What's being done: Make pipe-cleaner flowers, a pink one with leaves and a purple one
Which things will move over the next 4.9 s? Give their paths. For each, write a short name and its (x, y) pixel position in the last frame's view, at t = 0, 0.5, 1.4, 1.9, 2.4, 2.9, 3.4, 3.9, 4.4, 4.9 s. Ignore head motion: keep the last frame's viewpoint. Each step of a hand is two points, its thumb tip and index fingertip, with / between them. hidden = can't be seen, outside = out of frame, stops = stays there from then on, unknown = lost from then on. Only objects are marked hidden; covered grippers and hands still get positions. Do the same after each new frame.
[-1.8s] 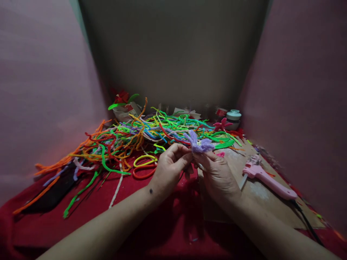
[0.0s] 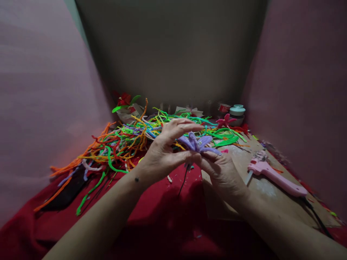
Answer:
purple pipe-cleaner flower: (196, 146) (203, 139) (207, 137) (209, 137) (207, 140) (206, 140) (205, 141) (205, 142) stops
left hand: (200, 155)/(202, 134) (202, 145)/(203, 144) (197, 152)/(199, 148) (198, 151)/(200, 152) (193, 152)/(198, 155) (197, 155)/(199, 155) (195, 156)/(197, 157) (196, 157)/(196, 159) (196, 158)/(197, 160) (195, 159)/(199, 160)
right hand: (192, 157)/(188, 148) (194, 151)/(188, 150) (204, 143)/(200, 145) (205, 144)/(205, 145) (203, 147)/(205, 150) (203, 148)/(203, 150) (201, 149)/(203, 150) (200, 150)/(202, 153) (201, 149)/(203, 151) (201, 151)/(198, 153)

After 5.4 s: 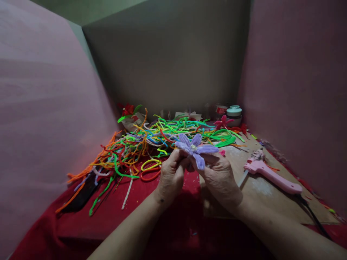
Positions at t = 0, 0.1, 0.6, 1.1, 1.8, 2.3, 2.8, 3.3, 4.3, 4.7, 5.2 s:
left hand: (189, 159)/(190, 163) (191, 159)/(189, 157) (188, 144)/(184, 135) (193, 153)/(190, 160) (194, 155)/(188, 161) (193, 156)/(189, 161) (193, 155)/(187, 161) (190, 158)/(189, 160) (189, 164)/(188, 170) (194, 161)/(194, 168) (188, 163)/(188, 176)
right hand: (190, 158)/(188, 160) (191, 156)/(189, 158) (192, 155)/(189, 160) (192, 155)/(192, 160) (195, 153)/(197, 149) (196, 149)/(193, 150) (191, 153)/(197, 151) (192, 154)/(191, 159) (190, 162)/(189, 163) (193, 155)/(192, 163) (189, 164)/(192, 169)

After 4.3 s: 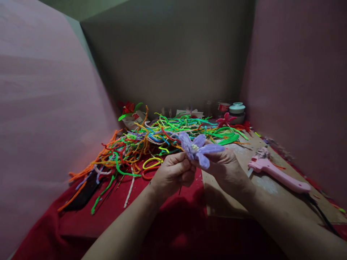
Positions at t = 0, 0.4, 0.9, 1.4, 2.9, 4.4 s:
left hand: (193, 162)/(192, 168) (198, 159)/(197, 166) (192, 161)/(192, 174) (194, 159)/(195, 168) (195, 155)/(193, 165) (195, 165)/(197, 176)
right hand: (194, 159)/(193, 161) (196, 153)/(196, 161) (193, 161)/(196, 167) (194, 154)/(192, 150) (195, 155)/(191, 152) (196, 161)/(195, 161)

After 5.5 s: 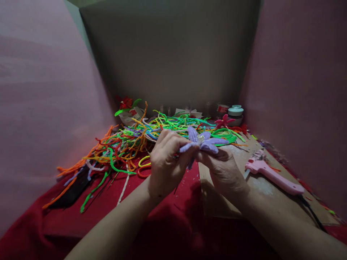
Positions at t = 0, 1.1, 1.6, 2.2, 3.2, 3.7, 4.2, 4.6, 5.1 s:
purple pipe-cleaner flower: (200, 142) (203, 139) (208, 141) (204, 149) (209, 146) (206, 150) (204, 154) (196, 172) (203, 155)
left hand: (196, 147)/(195, 151) (204, 148)/(200, 147) (214, 157)/(220, 155) (201, 143)/(194, 154) (217, 162)/(206, 168) (188, 137)/(183, 142) (192, 142)/(185, 145) (209, 153)/(202, 154) (202, 134)/(198, 135)
right hand: (193, 154)/(196, 151) (198, 149)/(190, 151) (201, 149)/(195, 155) (200, 157)/(196, 154) (205, 153)/(204, 153) (202, 157)/(199, 157) (201, 161)/(196, 165) (198, 177)/(196, 182) (199, 164)/(191, 169)

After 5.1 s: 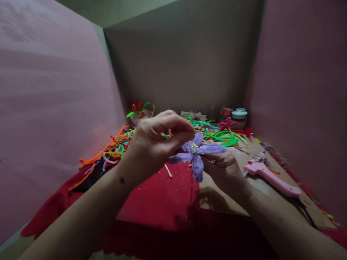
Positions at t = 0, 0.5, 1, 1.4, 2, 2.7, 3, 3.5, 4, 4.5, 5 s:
purple pipe-cleaner flower: (195, 150) (202, 144) (210, 137) (207, 134) (204, 136) (203, 138) (201, 137) (204, 136) (204, 140) stops
left hand: (194, 132)/(192, 133) (194, 130)/(199, 134) (208, 151)/(206, 145) (199, 147)/(202, 149) (203, 142)/(200, 147) (201, 148)/(200, 153) (201, 145)/(196, 154) (199, 144)/(196, 145) (187, 142)/(196, 134) (200, 145)/(195, 155) (196, 134)/(192, 147)
right hand: (194, 158)/(185, 161) (197, 153)/(197, 153) (207, 142)/(205, 149) (201, 142)/(198, 145) (204, 141)/(202, 144) (202, 144)/(201, 142) (202, 144)/(200, 147) (202, 144)/(200, 144) (202, 147)/(202, 155) (204, 149)/(199, 146) (203, 151)/(197, 147)

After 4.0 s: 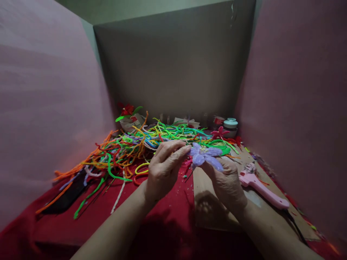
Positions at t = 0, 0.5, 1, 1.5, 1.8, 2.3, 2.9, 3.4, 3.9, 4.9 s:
left hand: (184, 156)/(195, 150) (198, 162)/(193, 172) (194, 150)/(189, 162) (200, 164)/(195, 177) (206, 171)/(191, 182) (204, 169)/(191, 179) (190, 156)/(188, 168) (198, 166)/(198, 169) (198, 158)/(195, 170) (200, 163)/(195, 171)
right hand: (199, 162)/(199, 170) (201, 163)/(196, 161) (200, 166)/(194, 162) (201, 166)/(195, 163) (200, 166)/(194, 163) (200, 165)/(195, 164) (197, 164)/(194, 163) (200, 157)/(198, 162) (199, 158)/(198, 165) (198, 160)/(192, 159)

